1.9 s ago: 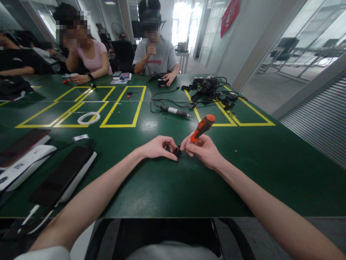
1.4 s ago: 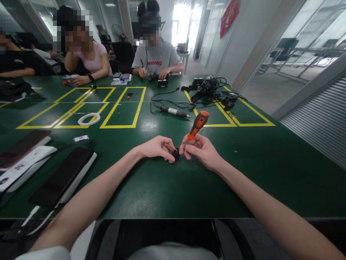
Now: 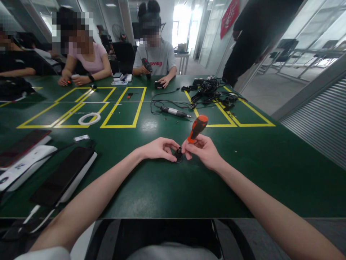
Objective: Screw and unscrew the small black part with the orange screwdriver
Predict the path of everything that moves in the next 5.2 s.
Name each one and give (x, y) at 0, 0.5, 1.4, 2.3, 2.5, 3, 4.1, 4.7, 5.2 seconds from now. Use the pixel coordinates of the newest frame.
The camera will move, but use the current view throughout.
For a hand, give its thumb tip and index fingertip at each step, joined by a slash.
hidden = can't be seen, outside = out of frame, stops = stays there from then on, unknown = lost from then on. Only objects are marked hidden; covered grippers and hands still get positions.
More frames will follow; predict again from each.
orange and black screwdriver: (194, 135) (192, 134) (191, 136) (190, 131) (190, 134) (188, 136) (188, 132) stops
right hand: (184, 147)/(186, 146) (184, 143)/(185, 146) (184, 147)/(184, 145) (185, 142)/(180, 142) (182, 145)/(184, 145) (183, 146)/(183, 146) (184, 141)/(182, 149) (186, 141)/(180, 145) (185, 142)/(181, 146)

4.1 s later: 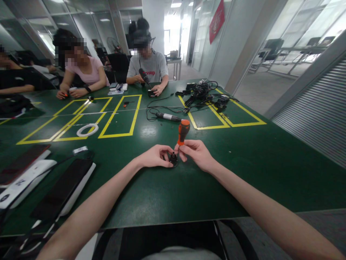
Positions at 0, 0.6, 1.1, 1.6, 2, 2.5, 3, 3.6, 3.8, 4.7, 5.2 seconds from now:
right hand: (178, 146)/(177, 154) (180, 146)/(175, 149) (179, 147)/(176, 151) (179, 148)/(176, 146) (178, 148)/(177, 152) (179, 148)/(176, 148) (178, 146)/(177, 150) (176, 150)/(180, 151) (180, 145)/(178, 144) stops

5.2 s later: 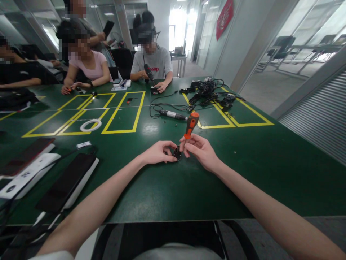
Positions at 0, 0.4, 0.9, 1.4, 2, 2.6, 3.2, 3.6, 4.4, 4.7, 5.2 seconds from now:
orange and black screwdriver: (189, 131) (187, 132) (189, 131) (189, 132) (187, 132) (190, 133) (196, 133) (190, 136) (195, 134) (190, 130) (190, 132)

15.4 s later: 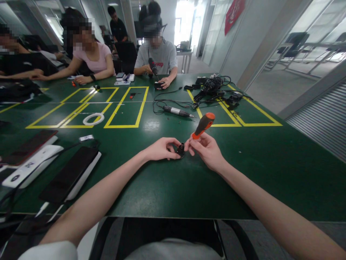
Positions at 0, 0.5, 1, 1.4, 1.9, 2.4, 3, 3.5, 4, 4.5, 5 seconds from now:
left hand: (182, 159)/(181, 151) (182, 159)/(181, 151) (182, 160)/(180, 151) (179, 160)/(182, 151) (179, 161)/(184, 153) (182, 165)/(180, 152) (184, 169)/(180, 154) (180, 162)/(181, 152) (182, 161)/(179, 154) (184, 162)/(179, 157) (186, 162)/(180, 156)
right hand: (189, 141)/(189, 142) (188, 142)/(191, 144) (189, 140)/(188, 141) (189, 141)/(189, 142) (189, 139)/(190, 143) (190, 140)/(192, 143) (194, 140)/(190, 143) (192, 137)/(188, 141) (188, 142)/(186, 147) (184, 146)/(190, 149) (189, 144)/(187, 152)

